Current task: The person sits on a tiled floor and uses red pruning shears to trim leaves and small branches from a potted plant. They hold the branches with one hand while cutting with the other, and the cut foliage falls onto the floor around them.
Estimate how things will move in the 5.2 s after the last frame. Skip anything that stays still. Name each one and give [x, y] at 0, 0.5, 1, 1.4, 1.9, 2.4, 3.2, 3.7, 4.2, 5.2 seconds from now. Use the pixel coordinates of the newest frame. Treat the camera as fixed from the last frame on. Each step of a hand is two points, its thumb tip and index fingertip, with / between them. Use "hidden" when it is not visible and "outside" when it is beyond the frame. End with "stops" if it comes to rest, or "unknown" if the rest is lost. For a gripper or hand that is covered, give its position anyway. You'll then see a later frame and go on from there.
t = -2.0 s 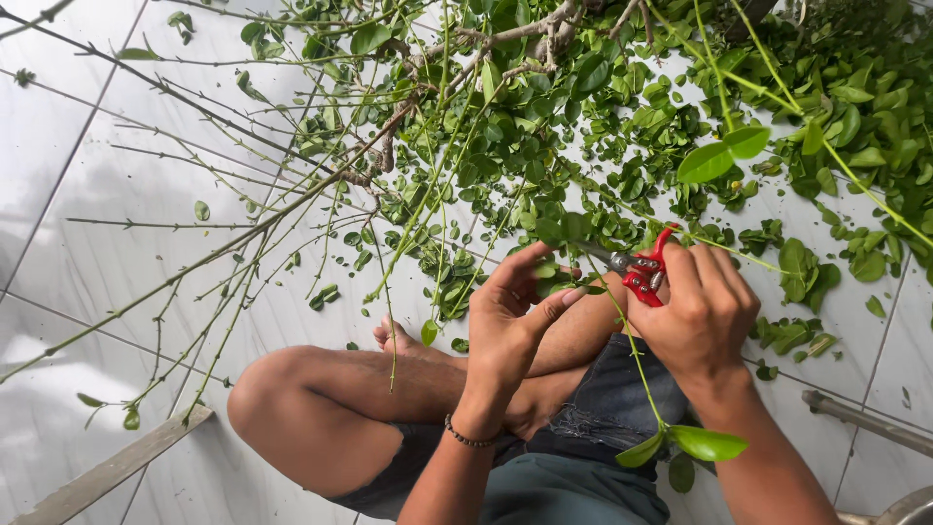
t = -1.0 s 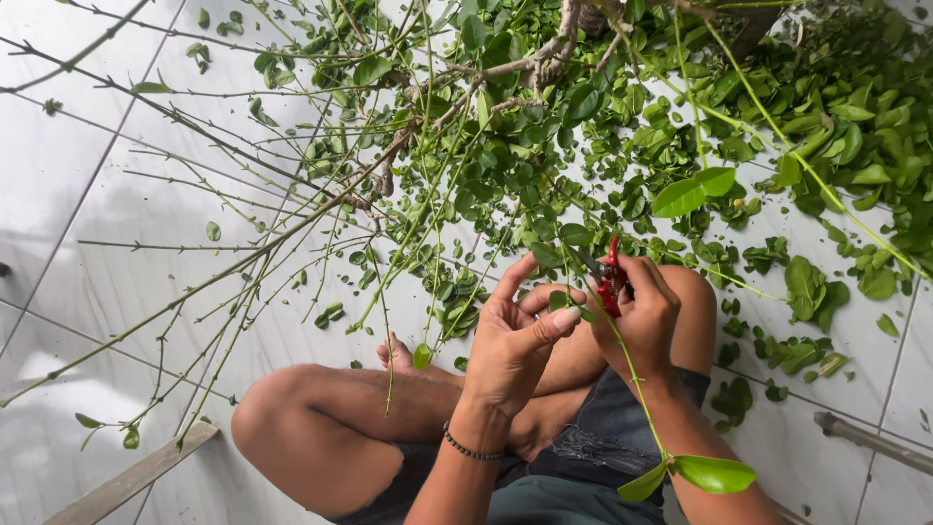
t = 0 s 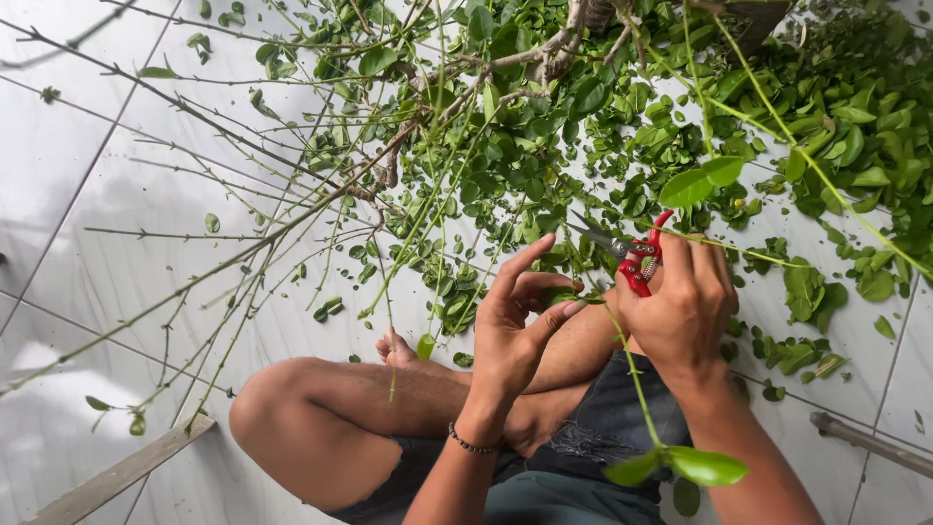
red pruning shears: [631, 255] [630, 254] [612, 260] [600, 264] [580, 253] [626, 291] [626, 304] [634, 301] [665, 306] [668, 313]
left hand: [582, 306]/[546, 235] [583, 306]/[554, 242] [593, 310]/[567, 249] [604, 303]/[577, 245] [608, 293]/[586, 242] [602, 292]/[565, 233] [602, 294]/[566, 234] [611, 295]/[591, 255] [602, 289]/[601, 262] [583, 278]/[594, 265]
right hand: [641, 260]/[657, 245] [631, 266]/[646, 247] [600, 271]/[612, 266] [571, 279]/[586, 285] [564, 297]/[570, 276] [601, 298]/[609, 287] [599, 309]/[608, 325] [610, 295]/[617, 301] [661, 300]/[670, 286] [660, 308]/[670, 306]

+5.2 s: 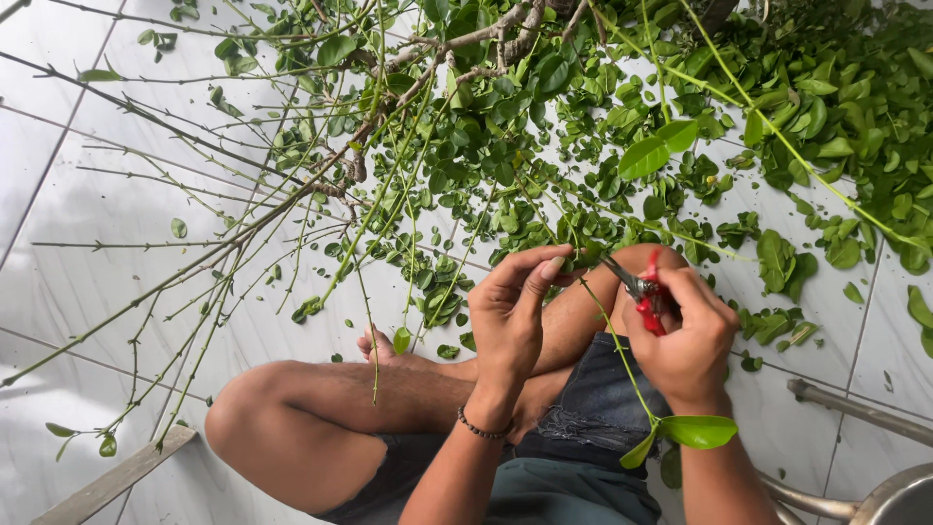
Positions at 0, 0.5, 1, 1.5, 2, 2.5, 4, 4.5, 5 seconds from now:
red pruning shears: [641, 290] [620, 299] [653, 287] [650, 278] [643, 298] [614, 183] [588, 171] [575, 170] [577, 164]
left hand: [555, 260]/[565, 246] [563, 258]/[573, 247] [568, 262]/[574, 245] [547, 256]/[552, 236] [513, 180]/[498, 145] [482, 183]/[483, 163] [480, 174]/[485, 161] [479, 175]/[485, 160] [470, 185]/[475, 195]
right hand: [634, 285]/[644, 284] [610, 313]/[609, 316] [660, 292]/[665, 277] [650, 287]/[657, 270] [633, 318]/[620, 278] [620, 201]/[646, 173] [602, 175]/[622, 157] [596, 171]/[616, 161] [598, 166]/[619, 152]

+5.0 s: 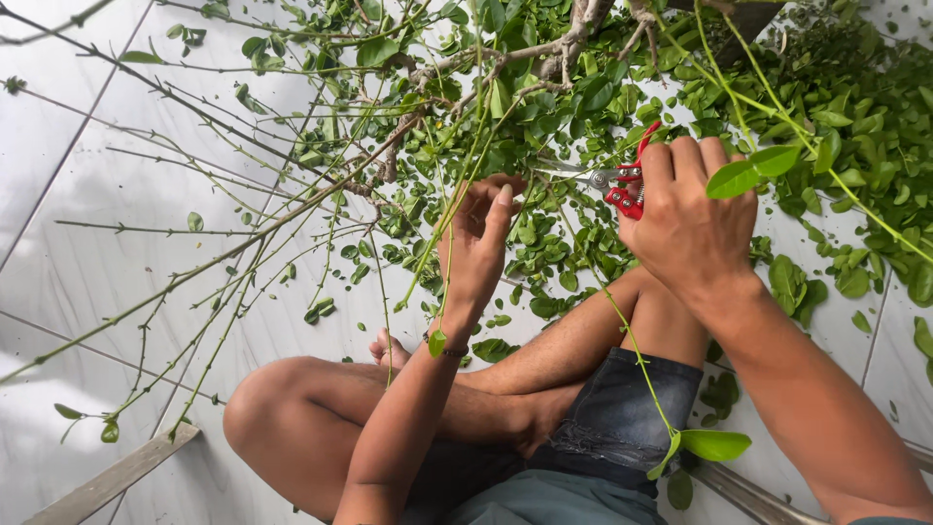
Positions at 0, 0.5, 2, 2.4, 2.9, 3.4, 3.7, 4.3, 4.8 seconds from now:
red pruning shears: [617, 179] [612, 180] [588, 197] [582, 195] [586, 197] [578, 217] [572, 216] [578, 223] [579, 224]
left hand: [510, 194]/[513, 205] [496, 189]/[497, 195] [478, 189]/[465, 175] [480, 192]/[467, 176] [478, 194]/[464, 176] [486, 196]/[476, 190] [485, 196]/[481, 190] [492, 201]/[497, 191] [496, 204]/[507, 189]
right hand: [637, 183]/[660, 171] [635, 184]/[659, 178] [577, 223]/[614, 245] [569, 221]/[616, 240] [572, 221]/[616, 241] [606, 233]/[624, 217] [597, 226]/[619, 216] [593, 236]/[621, 219] [592, 242]/[620, 223]

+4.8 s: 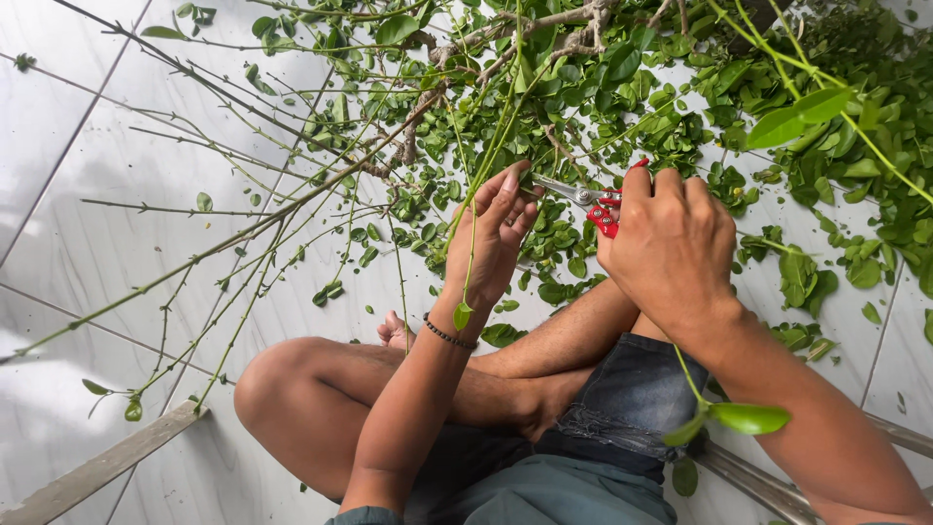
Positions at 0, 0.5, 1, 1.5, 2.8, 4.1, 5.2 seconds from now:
red pruning shears: [598, 201] [589, 194] [592, 191] [584, 194] [596, 187] [588, 158] [579, 162]
left hand: [514, 181]/[524, 168] [510, 180]/[514, 165] [500, 174]/[511, 174] [499, 175]/[508, 177] [517, 187]/[515, 156] [483, 148]/[498, 136] [485, 152]/[496, 151]
right hand: [610, 219]/[640, 200] [608, 213]/[634, 201] [631, 191]/[646, 173] [620, 186]/[634, 174] [613, 198]/[638, 180] [642, 179]/[638, 159] [592, 176]/[626, 156]

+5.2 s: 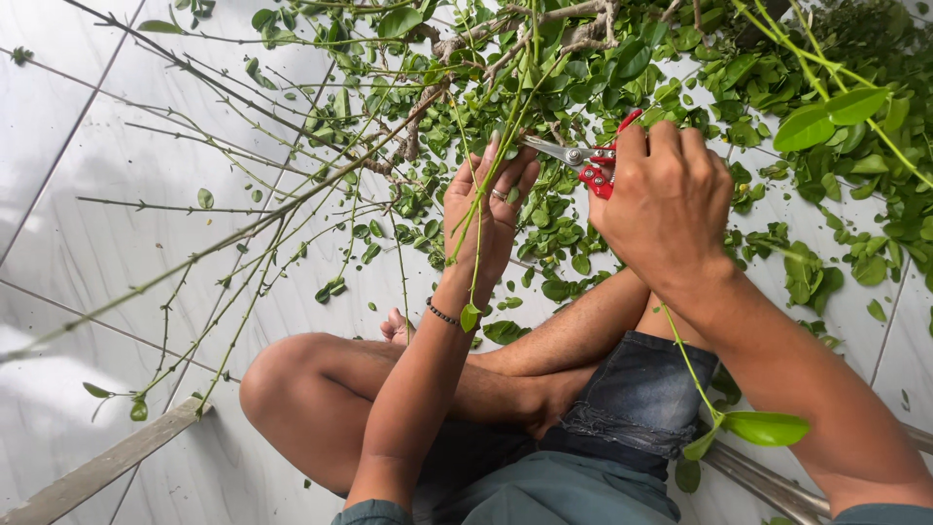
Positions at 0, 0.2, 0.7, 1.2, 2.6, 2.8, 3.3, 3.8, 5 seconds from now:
red pruning shears: [588, 160] [585, 162] [593, 170] [589, 169] [592, 169] [596, 166] [586, 168] [592, 180] [584, 154]
left hand: [492, 150]/[503, 148] [492, 149]/[502, 145] [492, 145]/[503, 145] [491, 146]/[508, 141] [505, 164]/[497, 140] [505, 164]/[499, 138] [505, 167]/[504, 141] [509, 171]/[508, 142] [478, 146]/[475, 117]
right hand: [601, 174]/[636, 154] [593, 174]/[632, 161] [588, 184]/[634, 174] [593, 188]/[629, 178] [604, 184]/[640, 171] [597, 183]/[640, 165] [601, 182]/[639, 168] [605, 194]/[624, 192] [591, 175]/[625, 144]

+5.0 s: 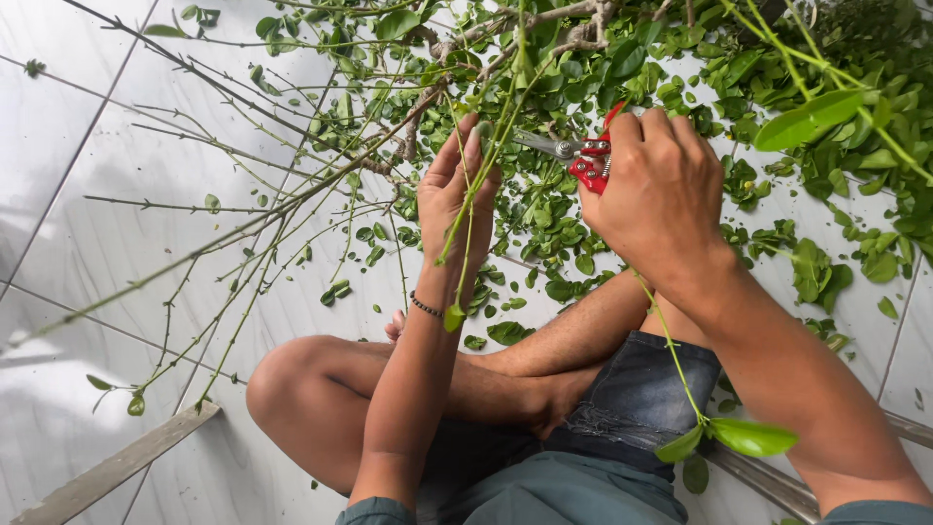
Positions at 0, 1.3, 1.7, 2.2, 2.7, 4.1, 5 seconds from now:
red pruning shears: [582, 155] [578, 156] [577, 157] [573, 157] [570, 158] [635, 169] [769, 220]
left hand: [476, 148]/[473, 120] [477, 153]/[469, 119] [482, 152]/[483, 120] [484, 151]/[486, 112] [484, 153]/[481, 115] [476, 150]/[469, 136] [582, 249]/[616, 235]
right hand: [589, 175]/[622, 144] [581, 179]/[624, 154] [586, 183]/[623, 155] [575, 178]/[613, 153] [570, 173]/[609, 155] [631, 180]/[661, 162] [749, 240]/[731, 227]

